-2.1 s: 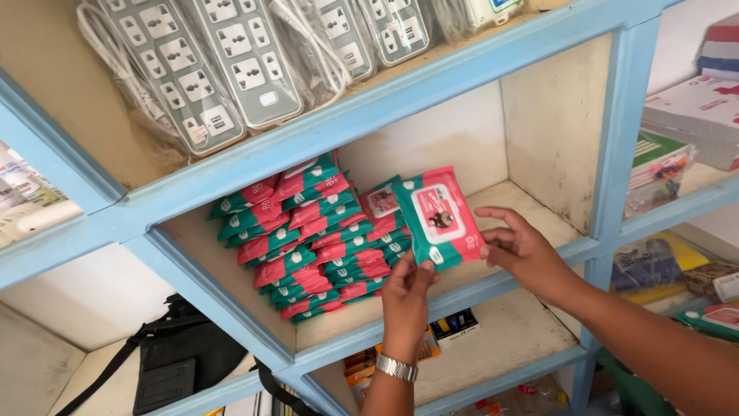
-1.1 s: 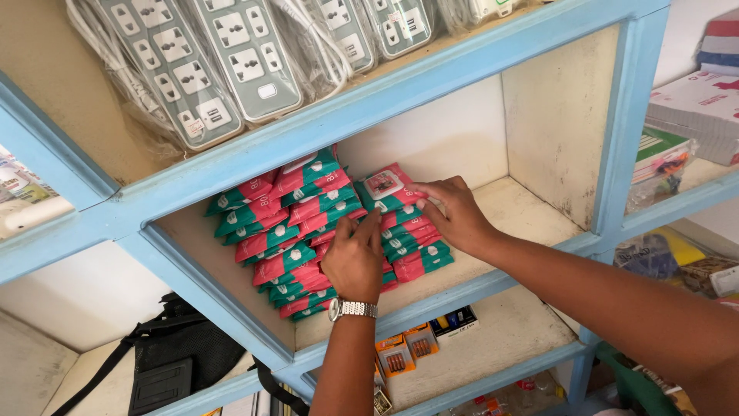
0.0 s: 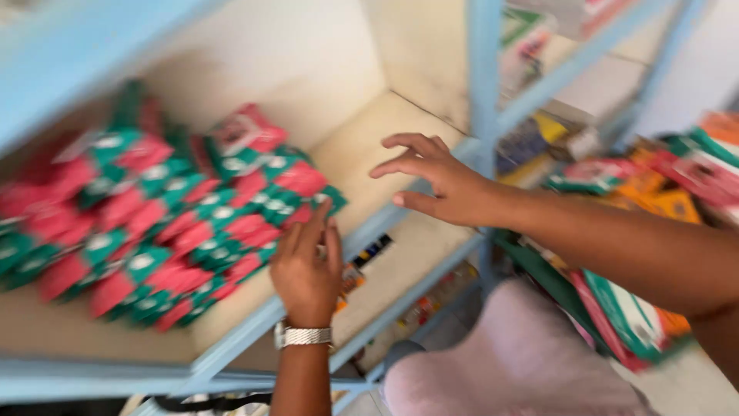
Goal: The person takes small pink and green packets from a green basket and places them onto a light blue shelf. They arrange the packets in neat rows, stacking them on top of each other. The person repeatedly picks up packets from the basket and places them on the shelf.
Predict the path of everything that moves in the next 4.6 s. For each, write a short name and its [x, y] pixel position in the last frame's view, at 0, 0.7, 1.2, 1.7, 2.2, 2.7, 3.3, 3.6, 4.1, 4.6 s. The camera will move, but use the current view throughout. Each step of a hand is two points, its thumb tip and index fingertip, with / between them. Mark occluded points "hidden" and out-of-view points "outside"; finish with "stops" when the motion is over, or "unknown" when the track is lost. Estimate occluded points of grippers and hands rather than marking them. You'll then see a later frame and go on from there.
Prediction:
pink and green wipes packet: [626, 312] [618, 292] [612, 281] [614, 279] [601, 279] [579, 280] [569, 295] [557, 293] [554, 300] [520, 302]
left hand: [330, 222]/[325, 203] [565, 305]/[566, 274] [565, 265]/[583, 235] [580, 258]/[586, 250] [559, 244]/[559, 241] [523, 265]/[523, 260] [536, 324]/[534, 311] [541, 339]/[531, 310] [539, 338]/[526, 306] [517, 334]/[501, 306]
right hand: [396, 201]/[373, 171] [612, 289]/[596, 264] [610, 345]/[612, 284] [624, 341]/[631, 306] [640, 316]/[640, 294] [631, 302]/[627, 290] [624, 295]/[615, 283] [625, 298]/[616, 275] [621, 289]/[620, 270] [553, 346]/[557, 286]

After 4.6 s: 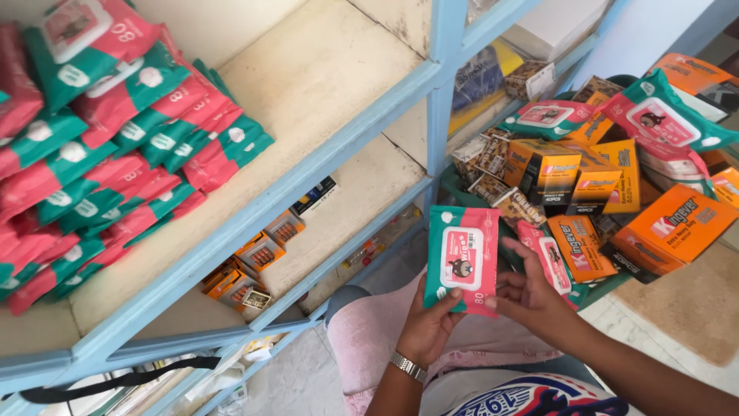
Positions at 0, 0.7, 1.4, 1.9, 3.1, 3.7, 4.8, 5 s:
pink and green wipes packet: [463, 259] [423, 232] [237, 131] [170, 90] [158, 72] [147, 70] [116, 56] [116, 56]
left hand: [457, 291]/[445, 261] [422, 291]/[404, 255] [260, 214]/[241, 183] [168, 157]/[178, 148] [169, 130]/[193, 129] [174, 128]/[188, 121] [214, 162]/[244, 152] [353, 224]/[366, 226]
right hand: [492, 302]/[502, 241] [474, 268]/[466, 230] [326, 165]/[299, 117] [222, 91]/[211, 68] [225, 74]/[213, 63] [219, 86]/[153, 35] [268, 149]/[249, 72] [358, 186]/[336, 136]

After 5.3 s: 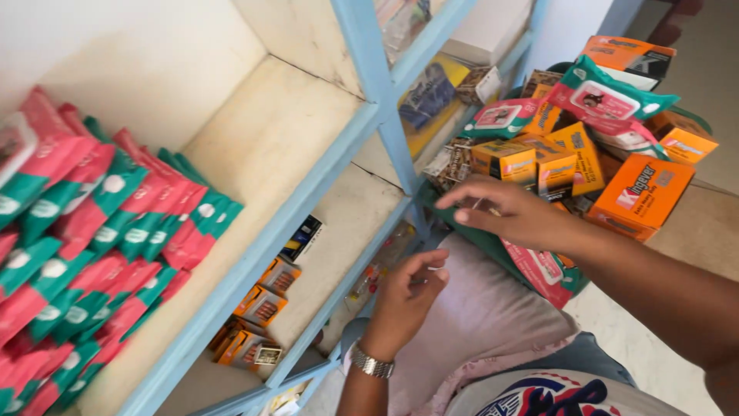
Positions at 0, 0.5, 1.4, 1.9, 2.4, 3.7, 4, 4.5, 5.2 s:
pink and green wipes packet: [545, 268] [534, 246] [515, 246] [494, 248] [477, 246] [451, 288] [449, 300] [427, 288] [236, 243]
left hand: [446, 276]/[445, 256] [517, 253]/[499, 244] [500, 275]/[494, 254] [481, 278]/[475, 263] [433, 266]/[436, 260] [411, 275]/[416, 261] [404, 290]/[400, 277] [414, 325]/[377, 286] [286, 296]/[213, 264]
right hand: [458, 220]/[440, 208] [534, 228]/[519, 209] [527, 219]/[524, 210] [518, 226]/[521, 229] [508, 242]/[517, 247] [491, 296]/[481, 296] [498, 300]/[490, 303] [476, 278]/[464, 277] [341, 242]/[308, 219]

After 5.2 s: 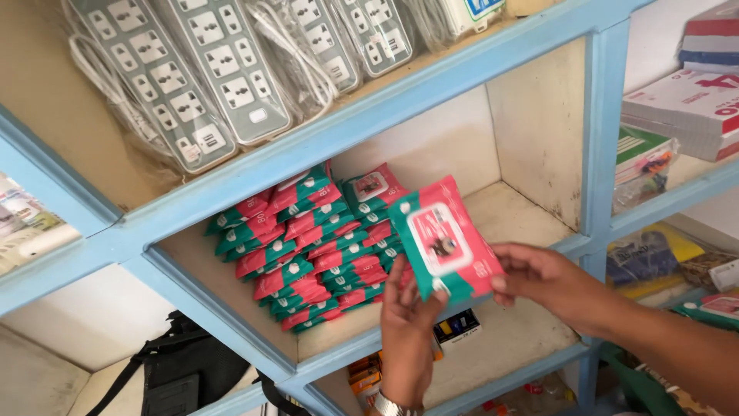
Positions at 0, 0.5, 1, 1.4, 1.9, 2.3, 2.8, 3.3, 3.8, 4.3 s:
pink and green wipes packet: [443, 242] [386, 188] [374, 172] [374, 172] [348, 153] stops
left hand: [444, 294]/[404, 257] [377, 228]/[372, 221] [353, 209]/[358, 200] [358, 205]/[363, 197] [426, 257]/[423, 240] [583, 372]/[584, 356] outside outside outside outside
right hand: [494, 281]/[473, 259] [427, 194]/[424, 181] [408, 181]/[392, 167] [407, 190]/[392, 168] [482, 240]/[464, 221] [677, 323]/[649, 301] outside outside outside outside

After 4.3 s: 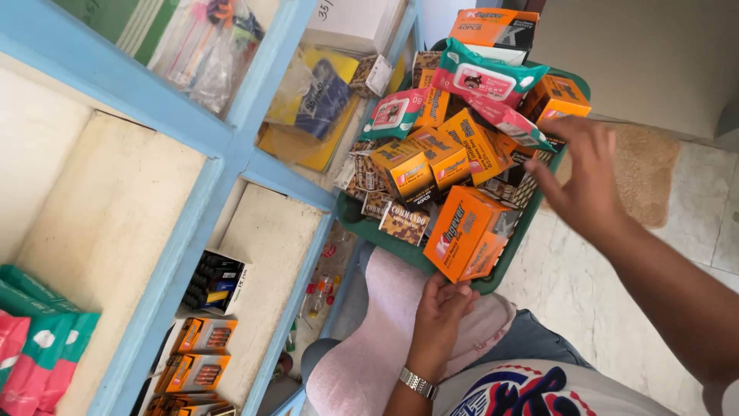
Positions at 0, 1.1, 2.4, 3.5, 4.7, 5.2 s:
orange Kingever battery box: [466, 235] [508, 257] stops
pink and green wipes packet: [512, 124] [479, 164] [439, 238] [382, 295] outside outside
left hand: [466, 289]/[456, 270] [440, 216]/[447, 198] [385, 265]/[404, 256] [358, 331]/[348, 300] outside/[107, 411] outside
right hand: [530, 165]/[545, 124] [488, 216]/[478, 207] [482, 215]/[487, 203] [435, 261]/[420, 242] [189, 408]/[119, 316] outside

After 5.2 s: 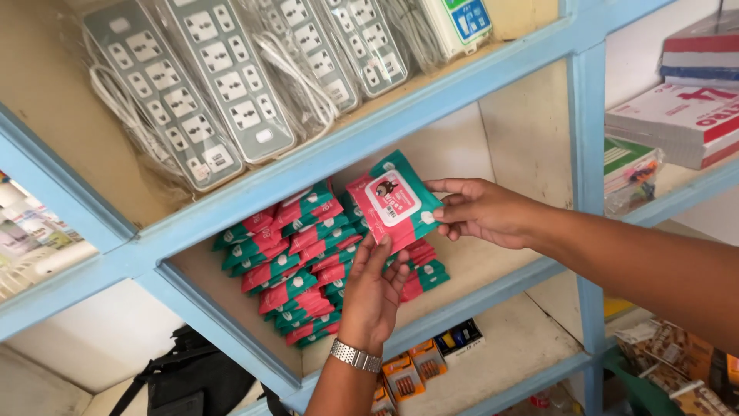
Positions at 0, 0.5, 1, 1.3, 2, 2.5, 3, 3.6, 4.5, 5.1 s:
pink and green wipes packet: [394, 201] [377, 183] [369, 180] [369, 183] [371, 168] hidden hidden hidden hidden hidden
pink and green wipes packet: hidden hidden hidden hidden hidden hidden [675, 282] [684, 292] [713, 347] [678, 383]
left hand: [384, 243]/[382, 230] [357, 213]/[357, 206] [353, 211]/[350, 203] [350, 213]/[350, 204] [414, 270]/[408, 255] [570, 378]/[564, 358] [660, 383]/[653, 364] [660, 393]/[655, 375] [680, 371]/[682, 357] [624, 350]/[646, 354]
right hand: [439, 216]/[421, 188] [404, 183]/[405, 175] [390, 185]/[394, 179] [392, 189]/[394, 185] [453, 218]/[444, 207] [642, 276]/[629, 269] [717, 312]/[683, 279] [723, 297]/[705, 278] [723, 386]/[713, 358] [736, 355]/[735, 329]

